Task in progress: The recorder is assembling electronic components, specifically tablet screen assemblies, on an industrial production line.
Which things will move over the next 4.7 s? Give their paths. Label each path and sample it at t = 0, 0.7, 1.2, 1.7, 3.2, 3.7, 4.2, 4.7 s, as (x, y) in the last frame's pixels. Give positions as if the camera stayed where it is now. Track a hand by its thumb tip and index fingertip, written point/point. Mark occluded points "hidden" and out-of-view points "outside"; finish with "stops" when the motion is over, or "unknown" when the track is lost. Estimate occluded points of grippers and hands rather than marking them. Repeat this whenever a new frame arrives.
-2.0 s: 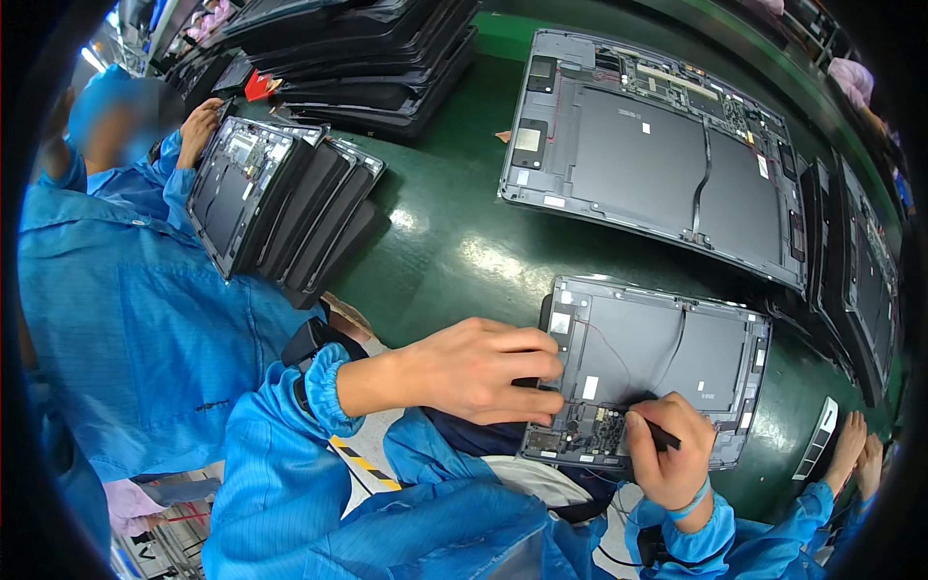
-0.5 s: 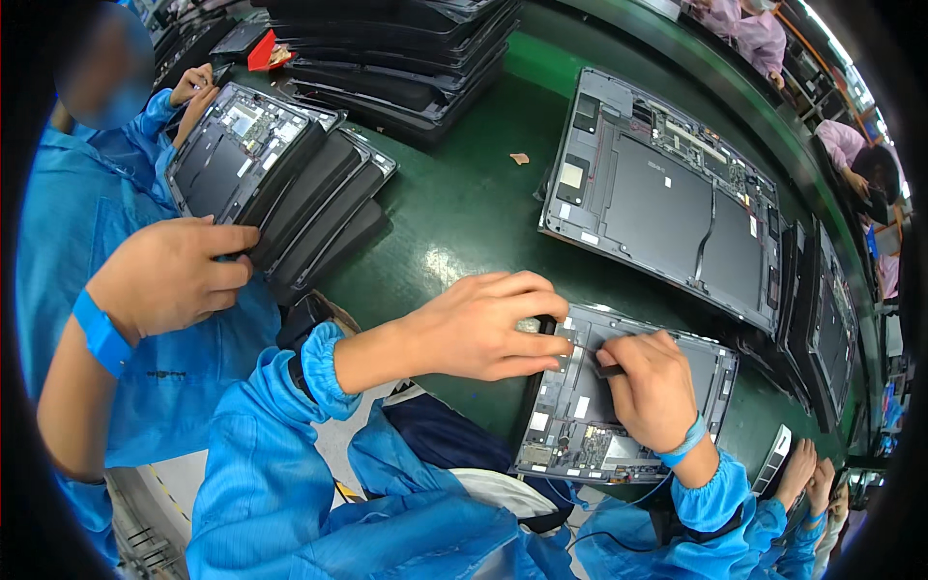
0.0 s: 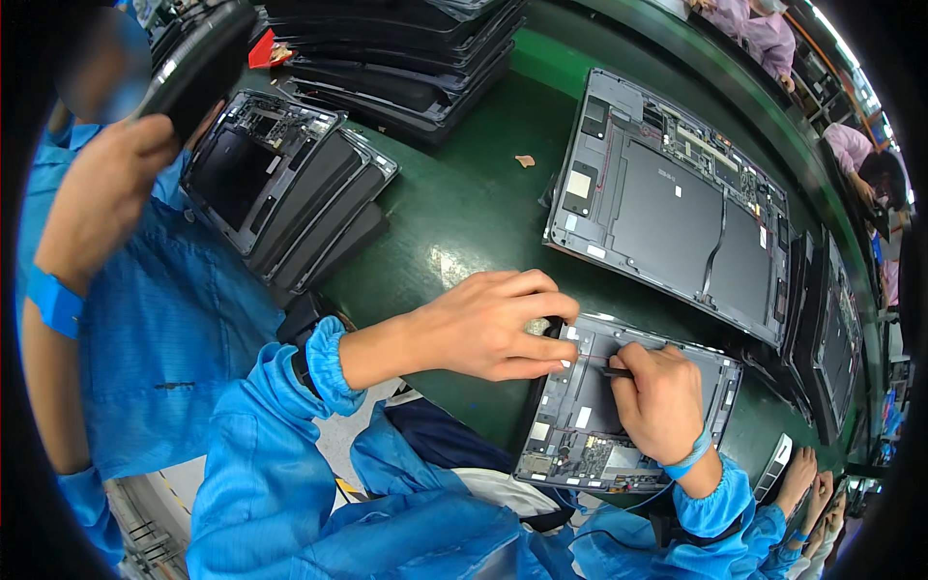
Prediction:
black pry tool: (619, 373) (657, 350) (635, 348) (645, 353) (638, 355) (639, 363) (637, 401) (613, 445)
left hand: (552, 369)/(566, 356) (565, 363)/(575, 354) (565, 366)/(573, 357) (560, 367)/(573, 356) (560, 363)/(570, 354) (559, 364)/(571, 353) (550, 372)/(566, 358) (555, 407)/(597, 370)
right hand: (619, 376)/(622, 371) (631, 351)/(619, 346) (608, 358)/(599, 348) (613, 361)/(612, 349) (610, 359)/(604, 352) (612, 365)/(616, 354) (605, 386)/(612, 375) (593, 422)/(596, 414)

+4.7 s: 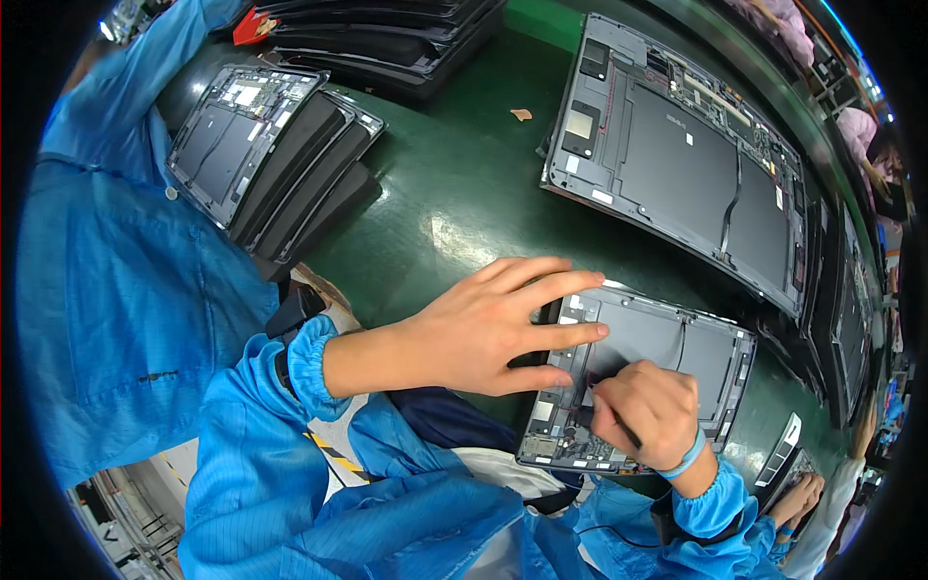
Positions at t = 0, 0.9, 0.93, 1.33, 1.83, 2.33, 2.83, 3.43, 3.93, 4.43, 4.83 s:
black pry tool: (621, 422) (645, 338) (645, 338) (648, 340) (627, 404) (622, 419) (655, 406) (631, 424) (614, 449) (622, 445) (641, 446)
left hand: (557, 379)/(602, 339) (554, 389)/(594, 347) (554, 389)/(594, 347) (549, 387)/(594, 350) (552, 382)/(583, 334) (546, 397)/(588, 362) (538, 423)/(581, 390) (538, 427)/(578, 393) unknown
right hand: (598, 396)/(602, 388) (612, 337)/(611, 325) (613, 337)/(612, 324) (618, 339)/(619, 328) (605, 376)/(607, 361) (597, 399)/(600, 387) (624, 395)/(628, 390) (596, 412)/(600, 402) (587, 427)/(587, 419) (596, 429)/(596, 424) (613, 429)/(614, 424)

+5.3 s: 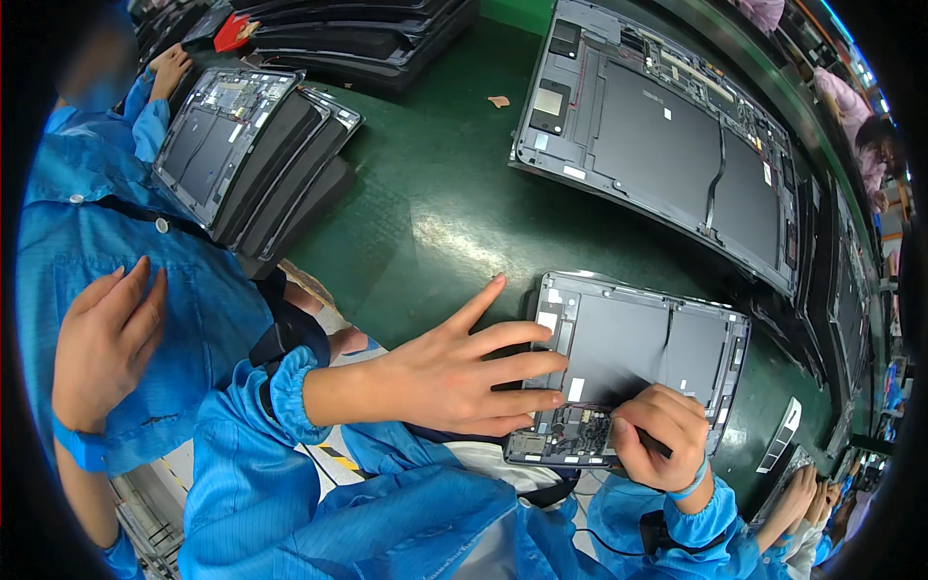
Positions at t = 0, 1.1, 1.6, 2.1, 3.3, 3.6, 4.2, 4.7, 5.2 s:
gray tablet screen assembly: (631, 371) (631, 371) (630, 383) (349, 292) (845, 291) stops
gray tablet screen assembly: (664, 135) (664, 135) (664, 135) (664, 135) (652, 126) (677, 219) (617, 360) (646, 389) (646, 389)
black pry tool: (647, 438) (652, 418) (683, 444) (698, 447) (669, 220) (681, 274) (691, 374) (689, 439) (668, 420)
left hand: (518, 422)/(556, 402) (518, 409)/(548, 395) (636, 342)/(622, 296) (298, 319)/(304, 267) (650, 24)/(562, 15) (502, 188)/(512, 131) (634, 477)/(637, 479) (563, 394)/(577, 379) (623, 377)/(643, 363)
right hand: (619, 418)/(620, 412) (624, 412)/(625, 413) (681, 431)/(680, 423) (703, 469)/(704, 453) (660, 201)/(634, 212) (688, 351)/(689, 320) (825, 459)/(793, 424) (671, 433)/(672, 415) (641, 423)/(632, 411)

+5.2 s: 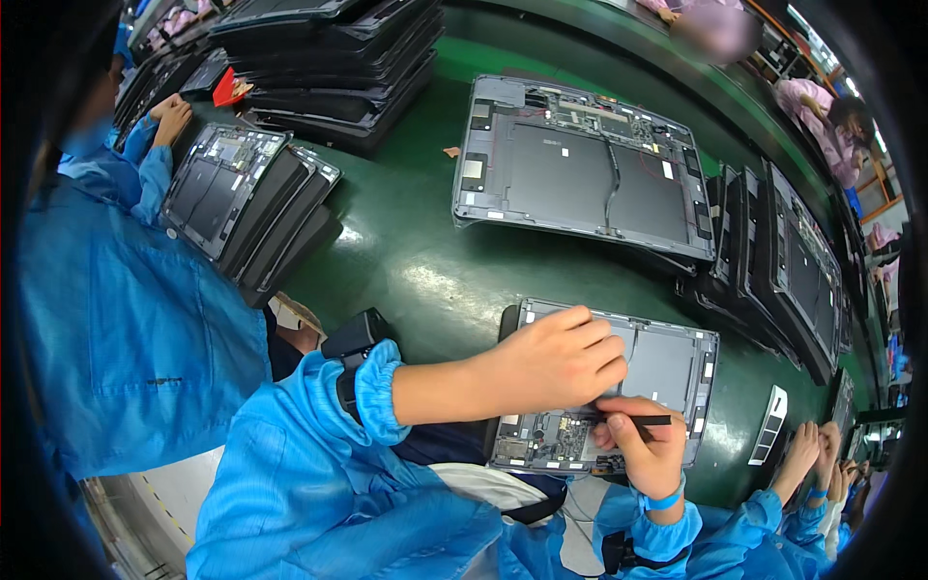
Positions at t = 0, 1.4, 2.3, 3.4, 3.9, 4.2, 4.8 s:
black pry tool: (631, 418) (625, 437) (619, 443) (625, 331) (591, 349) (595, 347) (607, 345)
left hand: (580, 380)/(597, 366) (544, 415)/(550, 395) (495, 431)/(516, 417) (499, 346)/(539, 324) (500, 352)/(533, 345) (499, 349)/(534, 342) (500, 343)/(534, 344)
right hand: (605, 422)/(595, 413) (594, 430)/(595, 425) (591, 436)/(591, 425) (593, 338)/(592, 331) (565, 355)/(561, 344) (570, 359)/(563, 346) (573, 367)/(569, 331)

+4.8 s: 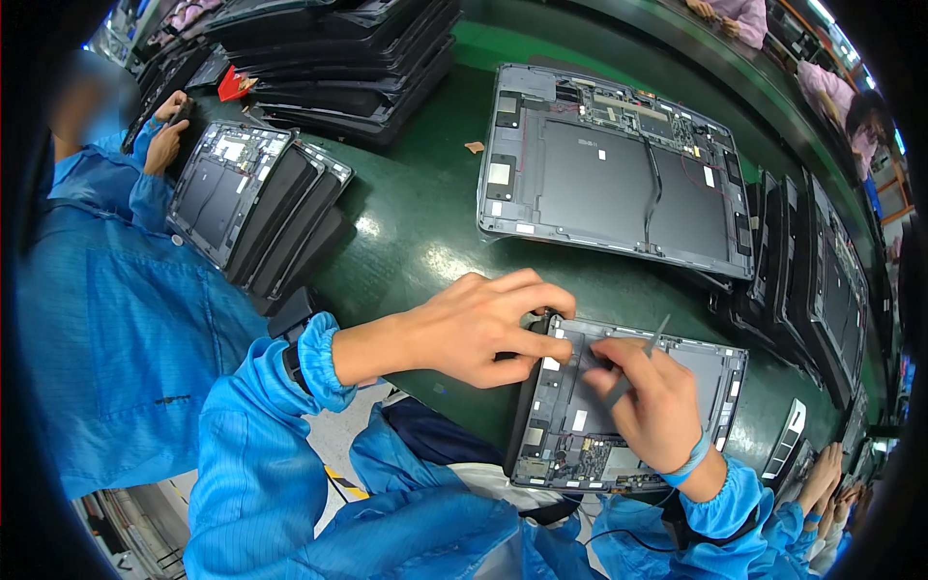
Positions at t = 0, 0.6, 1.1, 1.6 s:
black pry tool: (635, 362) (627, 356) (644, 336) (638, 353)
right hand: (599, 383)/(597, 347) (615, 398)/(606, 379) (625, 336)/(607, 323) (603, 371)/(598, 356)

